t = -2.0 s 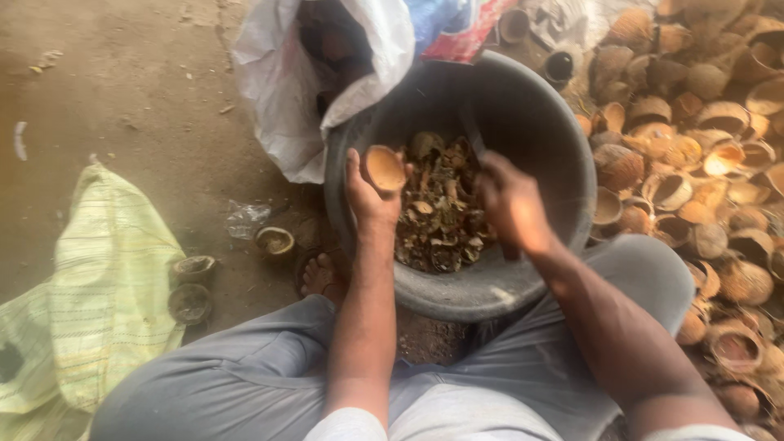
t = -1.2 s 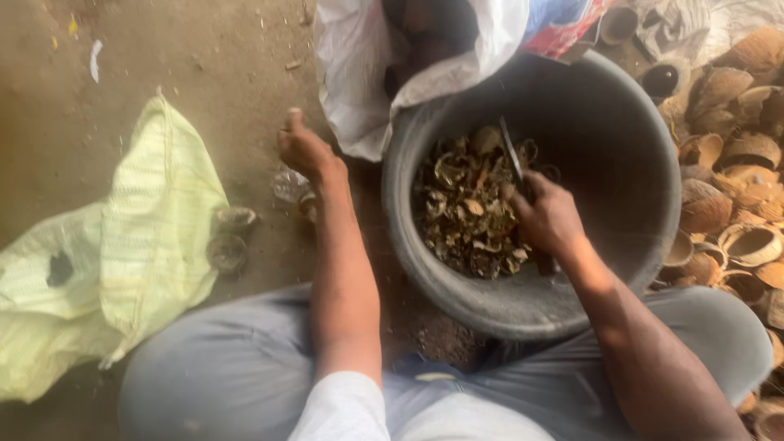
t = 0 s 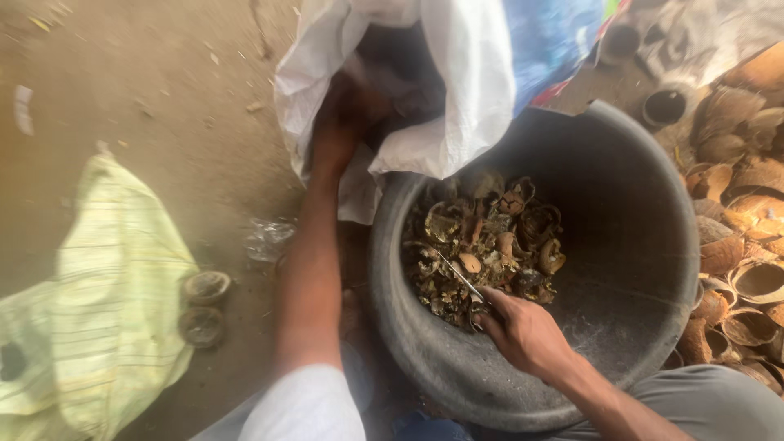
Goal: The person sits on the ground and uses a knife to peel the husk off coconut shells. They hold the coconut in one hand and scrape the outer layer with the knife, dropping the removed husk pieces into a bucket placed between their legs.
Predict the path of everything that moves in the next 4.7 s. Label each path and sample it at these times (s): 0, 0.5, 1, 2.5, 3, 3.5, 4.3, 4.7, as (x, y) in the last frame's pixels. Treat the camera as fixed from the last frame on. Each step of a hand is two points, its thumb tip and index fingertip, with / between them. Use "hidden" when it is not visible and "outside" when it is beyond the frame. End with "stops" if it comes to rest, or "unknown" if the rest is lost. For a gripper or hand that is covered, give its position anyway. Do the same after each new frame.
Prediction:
metal knife with dark handle: (475, 293) (482, 285) (467, 342) (437, 357) (481, 359) (458, 370) (462, 353) (471, 365)
coconut shell with fibrous tuft: hidden (321, 235) (370, 257) (377, 283) (348, 279) (366, 285) (414, 250) (410, 267)
left hand: (361, 103)/(341, 75) (262, 242)/(297, 194) (332, 263)/(343, 216) (332, 278)/(364, 244) (291, 282)/(326, 251) (322, 275)/(352, 238) (386, 237)/(388, 222) (372, 242)/(404, 232)
right hand: (478, 319)/(484, 285) (489, 313)/(485, 281) (476, 366)/(461, 327) (469, 400)/(448, 351) (477, 385)/(481, 327) (480, 415)/(463, 370) (473, 385)/(467, 339) (493, 405)/(476, 359)

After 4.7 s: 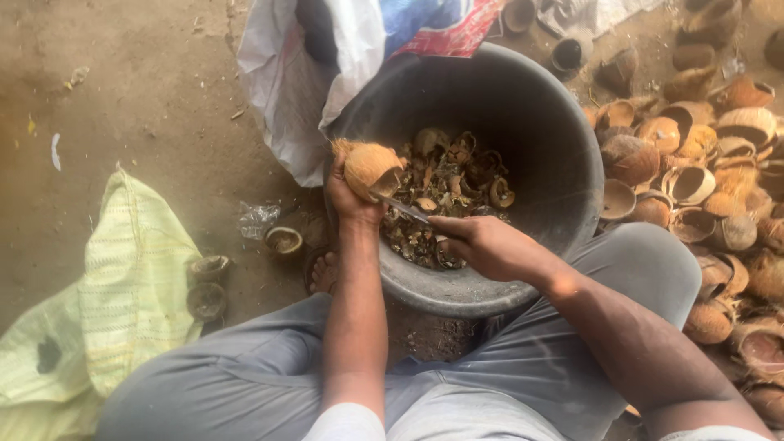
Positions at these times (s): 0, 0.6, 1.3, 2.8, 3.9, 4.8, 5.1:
metal knife with dark handle: (421, 218) (407, 215) (436, 205) (440, 208) (442, 208) (417, 214) (437, 207)
coconut shell with fibrous tuft: (371, 170) (376, 167) (398, 171) (386, 175) (384, 179) (382, 175) (396, 171)
left hand: (336, 151)/(361, 141) (346, 158)/(355, 150) (371, 155)/(382, 151) (362, 156)/(380, 147) (363, 155)/(380, 155) (347, 156)/(366, 154) (367, 152)/(386, 154)
right hand: (443, 245)/(426, 215) (417, 236)/(416, 208) (453, 235)/(435, 200) (472, 241)/(445, 203) (476, 243)/(445, 205) (443, 246)/(429, 217) (465, 235)/(444, 208)

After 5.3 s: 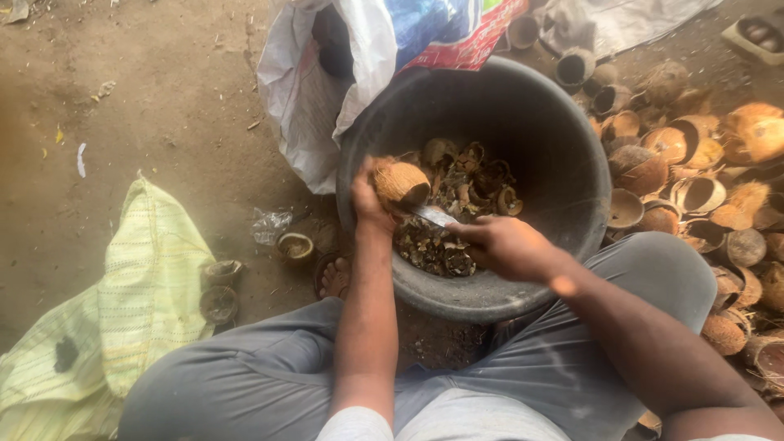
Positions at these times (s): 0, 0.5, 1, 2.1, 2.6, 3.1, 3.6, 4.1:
metal knife with dark handle: (445, 220) (428, 220) (446, 219) (501, 174) (495, 172) (515, 187) (508, 192) (483, 181)
coconut shell with fibrous tuft: (401, 185) (402, 183) (410, 187) (396, 149) (386, 182) (523, 129) hidden hidden
left hand: (370, 161)/(389, 162) (375, 162)/(388, 159) (390, 159)/(393, 159) (405, 150)/(394, 134) (360, 164)/(384, 156) (522, 129)/(521, 115) (332, 125)/(343, 129) (113, 134)/(110, 138)
right hand: (461, 247)/(437, 221) (443, 243)/(434, 218) (460, 249)/(440, 222) (515, 199)/(507, 177) (514, 199)/(501, 174) (519, 199)/(510, 182) (517, 211)/(520, 204) (492, 205)/(500, 198)

